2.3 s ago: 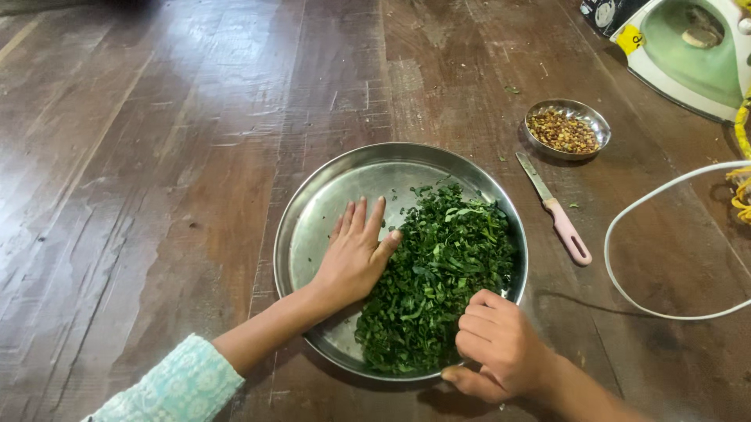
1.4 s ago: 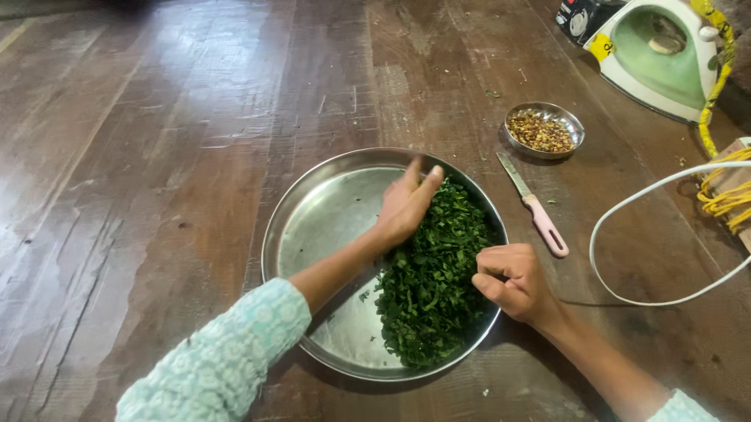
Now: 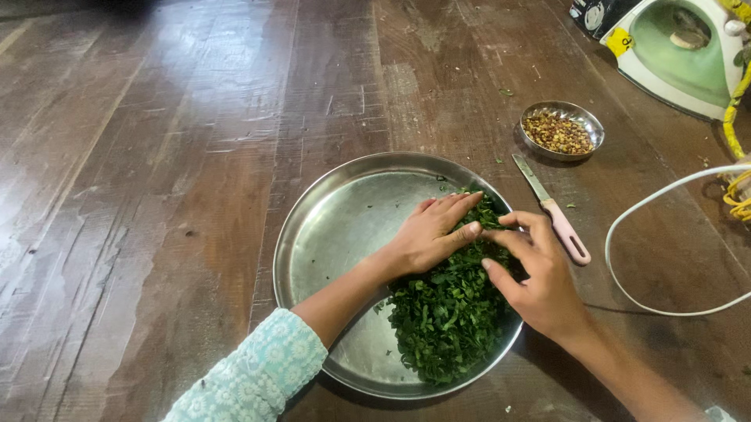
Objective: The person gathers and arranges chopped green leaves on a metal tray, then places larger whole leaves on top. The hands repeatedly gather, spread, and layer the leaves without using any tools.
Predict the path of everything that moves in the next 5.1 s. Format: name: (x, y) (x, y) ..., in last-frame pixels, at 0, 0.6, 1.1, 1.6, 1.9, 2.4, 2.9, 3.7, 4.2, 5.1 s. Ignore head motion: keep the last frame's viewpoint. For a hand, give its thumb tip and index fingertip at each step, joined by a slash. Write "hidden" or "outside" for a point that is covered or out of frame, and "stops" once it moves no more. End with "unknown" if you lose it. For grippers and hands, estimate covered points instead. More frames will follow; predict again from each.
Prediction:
long green leaf strip: hidden (493, 228) (480, 176) (481, 165) (468, 158) (431, 190) (416, 202) (410, 221) (407, 227) (398, 223)
left hand: (474, 228)/(474, 192) (482, 236)/(483, 210) (480, 244)/(485, 228) (480, 244)/(489, 234) (450, 192)/(451, 206) (414, 199)/(409, 213) (391, 253)/(381, 258) (382, 234)/(390, 234) (382, 238)/(380, 238) (396, 198)/(401, 176)
right hand: (490, 264)/(491, 242) (505, 235)/(503, 229) (519, 158)/(510, 154) (502, 126)/(505, 94) (489, 132)/(490, 106) (446, 173)/(441, 164) (455, 183)/(453, 174) (450, 199)/(434, 189) (442, 199)/(439, 184) (456, 274)/(453, 248)

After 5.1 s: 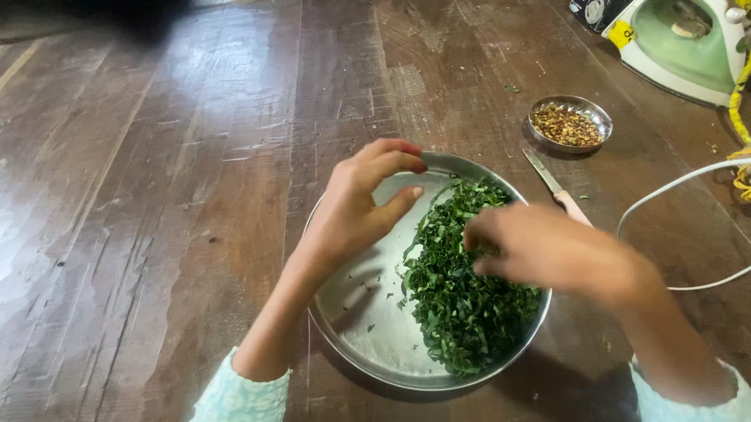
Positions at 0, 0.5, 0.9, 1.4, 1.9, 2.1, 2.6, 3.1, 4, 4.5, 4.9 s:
thin green leaf strip: hidden (507, 256) (522, 250) (513, 243) (494, 223) (487, 221) (466, 224) (403, 240) (392, 278) (391, 296) (397, 298)
left hand: (418, 195)/(422, 173) (406, 198)/(409, 181) (462, 239)/(466, 225) (500, 269)/(503, 258) (462, 227)/(466, 230) (454, 227)/(457, 222) (452, 226)/(450, 227) (390, 234)/(392, 237) (387, 293)/(389, 296) (404, 355)/(393, 350) (404, 335)/(413, 336)
right hand: (476, 267)/(471, 242) (526, 247)/(524, 233) (535, 237)/(529, 220) (517, 219)/(516, 218) (518, 219)/(511, 219) (519, 220)/(520, 210) (475, 254)/(465, 218) (451, 263)/(447, 239) (453, 271)/(455, 250) (452, 284)/(457, 257) (461, 279)/(461, 256)

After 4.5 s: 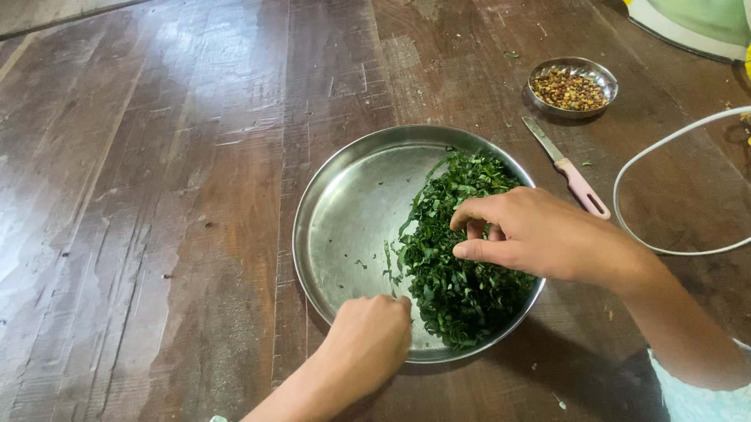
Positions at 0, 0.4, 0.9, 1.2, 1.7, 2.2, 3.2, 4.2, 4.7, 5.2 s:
thin green leaf strip: (391, 272) (396, 273) (406, 291) (411, 296) (409, 291) (409, 290) (410, 290) (412, 294) hidden hidden
long ragged green leaf strip: hidden hidden hidden hidden hidden hidden hidden hidden (490, 221) (517, 193)
left hand: (405, 330)/(395, 325) (403, 310)/(414, 311) (394, 265)/(369, 264) (392, 252)/(386, 250) (390, 234)/(399, 230) (389, 229)/(398, 228) (387, 228)/(400, 223) (395, 218)/(407, 199) (398, 231)/(420, 209) (400, 230)/(415, 210)
right hand: (451, 257)/(456, 229) (460, 251)/(461, 227) (462, 334)/(426, 326) (463, 354)/(427, 348) (485, 342)/(434, 343) (480, 344)/(443, 344) (475, 350)/(439, 348) (508, 253)/(470, 223) (499, 220)/(495, 210) (531, 188)/(531, 172)

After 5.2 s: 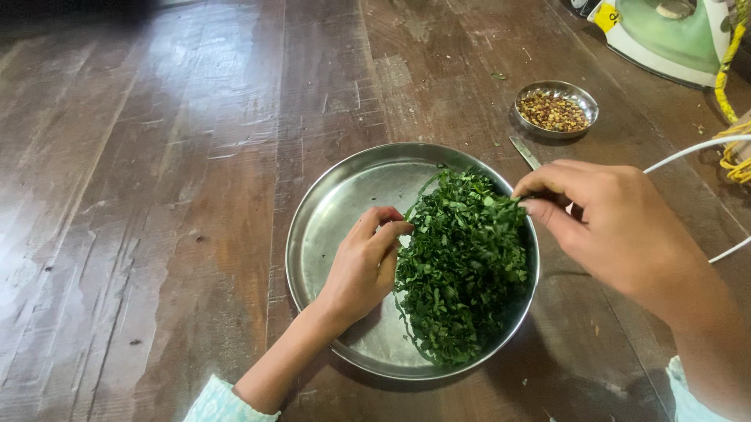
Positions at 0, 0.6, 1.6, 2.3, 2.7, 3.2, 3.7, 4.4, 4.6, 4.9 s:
long ragged green leaf strip: (507, 211) (512, 184) (456, 220) (419, 205) (386, 206) (395, 198) (382, 185) (400, 226) (408, 236) (405, 234)
left hand: (394, 246)/(409, 226) (489, 244)/(496, 211) (447, 220)/(458, 226) (376, 186)/(395, 192) (346, 180)/(367, 185) (349, 178)/(370, 183) (320, 161)/(342, 164) (355, 257)/(367, 261) (397, 312)/(402, 317) (410, 312)/(417, 312)
right hand: (520, 207)/(519, 192) (555, 169)/(543, 160) (464, 253)/(436, 202) (464, 252)/(458, 243) (460, 247)/(454, 238) (418, 262)/(402, 214) (424, 241)/(423, 258) (437, 200)/(436, 205) (428, 184)/(426, 179) (426, 175)/(427, 173)

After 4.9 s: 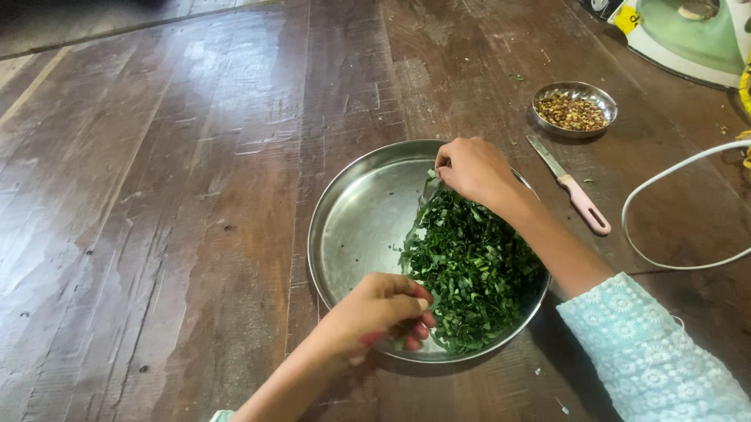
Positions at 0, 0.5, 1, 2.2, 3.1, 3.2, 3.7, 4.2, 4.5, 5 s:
pile of chopped green leaves: (471, 264) (471, 264) (471, 264) (475, 255) (515, 247) stops
left hand: (422, 303)/(429, 304) (412, 308)/(427, 289) (383, 235)/(398, 220) (401, 219)/(393, 203) (393, 171)/(433, 172) (407, 182)/(449, 180) (442, 143)/(460, 126) (332, 88)/(376, 95) (371, 128)/(374, 124) (428, 302)/(425, 295)
right hand: (439, 171)/(439, 169) (454, 172)/(453, 162) (390, 263)/(412, 254) (468, 198)/(479, 164) (449, 225)/(445, 175) (429, 221)/(420, 170) (499, 194)/(454, 110) (508, 165)/(522, 135) (531, 167)/(550, 146) (543, 172)/(555, 161)

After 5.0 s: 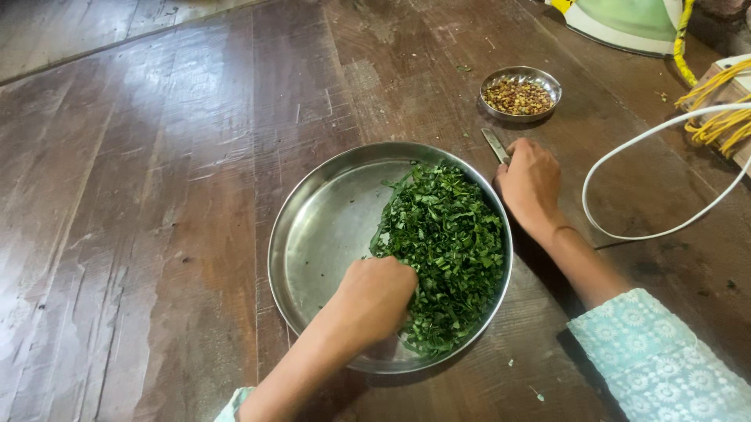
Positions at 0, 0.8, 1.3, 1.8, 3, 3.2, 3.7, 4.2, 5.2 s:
knife with pink handle: (520, 173) (474, 177) (448, 210) (445, 227) (422, 213) (426, 219) (398, 212) (394, 216) (351, 249)
small green leaf piece: hidden (394, 245) (399, 220) (394, 209) (385, 209) (393, 208) (387, 204) (398, 202) (406, 192)
left hand: (396, 311)/(392, 304) (390, 240)/(380, 229) (393, 226)/(389, 209) (384, 217)/(377, 198) (383, 216)/(389, 210) (388, 215)/(390, 211) (381, 214)/(374, 187) (382, 213)/(367, 188) (378, 229)/(369, 205)
right hand: (501, 164)/(511, 152) (445, 171)/(442, 109) (401, 212)/(404, 218) (398, 215)/(401, 188) (396, 214)/(388, 197) (404, 210)/(390, 203) (396, 214)/(388, 194) (403, 227)/(401, 196) (403, 208)/(410, 174)

